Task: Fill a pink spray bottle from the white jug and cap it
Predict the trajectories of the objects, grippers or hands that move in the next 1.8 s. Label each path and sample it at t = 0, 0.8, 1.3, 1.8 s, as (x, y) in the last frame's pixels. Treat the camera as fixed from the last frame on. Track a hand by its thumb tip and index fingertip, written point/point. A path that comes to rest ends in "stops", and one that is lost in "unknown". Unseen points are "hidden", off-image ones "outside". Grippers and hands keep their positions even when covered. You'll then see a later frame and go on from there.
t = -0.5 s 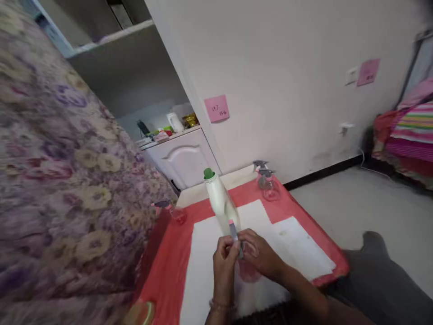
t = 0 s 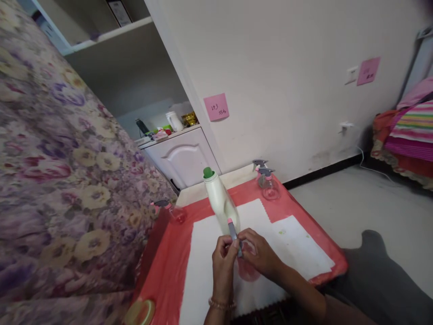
pink spray bottle with grey trigger: (247, 265) (249, 253) (249, 253) hidden
left hand: (237, 240)/(238, 243) (233, 249)/(240, 244) (223, 256)/(228, 255) (216, 269)/(218, 265)
right hand: (240, 251)/(238, 247) (248, 243)/(239, 232) (252, 245)/(245, 232) unknown

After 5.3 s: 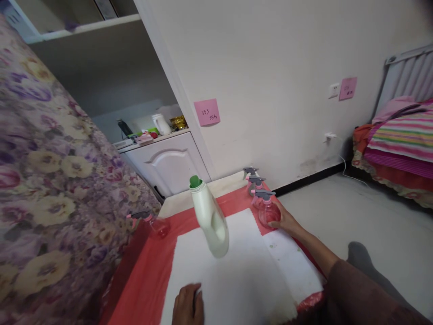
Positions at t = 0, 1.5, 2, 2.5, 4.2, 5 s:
pink spray bottle: (160, 227) (160, 227) (160, 235) (160, 244) (227, 305) (231, 312)
grey and pink spray head with tube: (141, 216) (141, 216) (137, 222) (131, 229) (210, 277) (211, 274)
right hand: (269, 222)/(270, 201) (265, 262)/(260, 260) unknown

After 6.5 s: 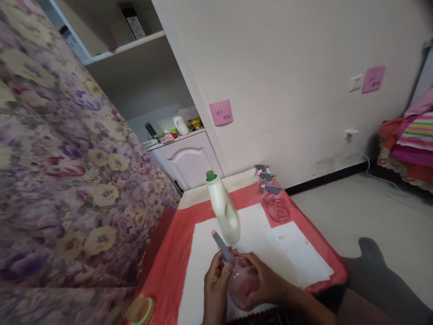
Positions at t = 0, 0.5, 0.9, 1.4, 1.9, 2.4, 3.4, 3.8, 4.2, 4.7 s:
pink spray bottle: (242, 283) (245, 285) (246, 286) (245, 282) (247, 281) (247, 282) (208, 270) (211, 269) (211, 271) (213, 268)
grey and pink spray head with tube: (223, 247) (226, 250) (226, 251) (203, 253) (177, 260) (198, 268) (194, 272) (193, 272) stops
left hand: (232, 260)/(231, 251) (233, 263)/(233, 254) (234, 263)/(232, 255) (213, 261)/(210, 248) (183, 270)/(182, 256) (190, 279)/(199, 272) (180, 290)/(192, 273) (179, 291)/(191, 273) (180, 291)/(189, 274) (211, 276)/(204, 258)
right hand: (248, 313)/(237, 259) (251, 315)/(238, 260) (250, 311)/(240, 262) (251, 310)/(242, 261) (251, 301)/(245, 260) (250, 302)/(245, 262) (207, 286)/(213, 250) (213, 287)/(216, 250) (228, 246)/(231, 232) (214, 229)/(218, 223)

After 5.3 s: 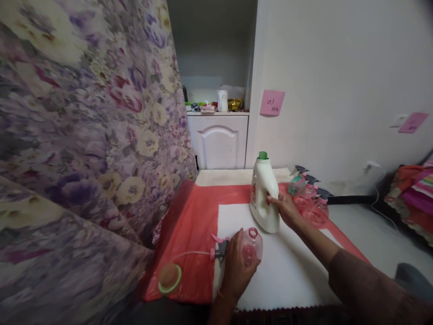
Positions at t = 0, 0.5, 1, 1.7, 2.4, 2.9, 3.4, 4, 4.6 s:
white jug with green spout: (265, 194) (303, 226) (319, 247) (319, 248) (351, 265) (348, 256) (348, 251) (343, 246) (342, 242)
left hand: (252, 259)/(242, 231) (253, 259)/(243, 231) (252, 259)/(242, 233) (254, 234)/(254, 229) (253, 237)/(255, 230) (254, 237)/(255, 229) (255, 237)/(255, 229) (256, 236)/(255, 231) (255, 235)/(255, 232)
right hand: (268, 198)/(270, 201) (307, 217)/(313, 221) (325, 238)/(325, 241) (326, 243)/(325, 244) (337, 241)/(318, 220) (332, 239)/(307, 221) (327, 235)/(302, 217) (324, 233)/(297, 217) (322, 230)/(295, 215)

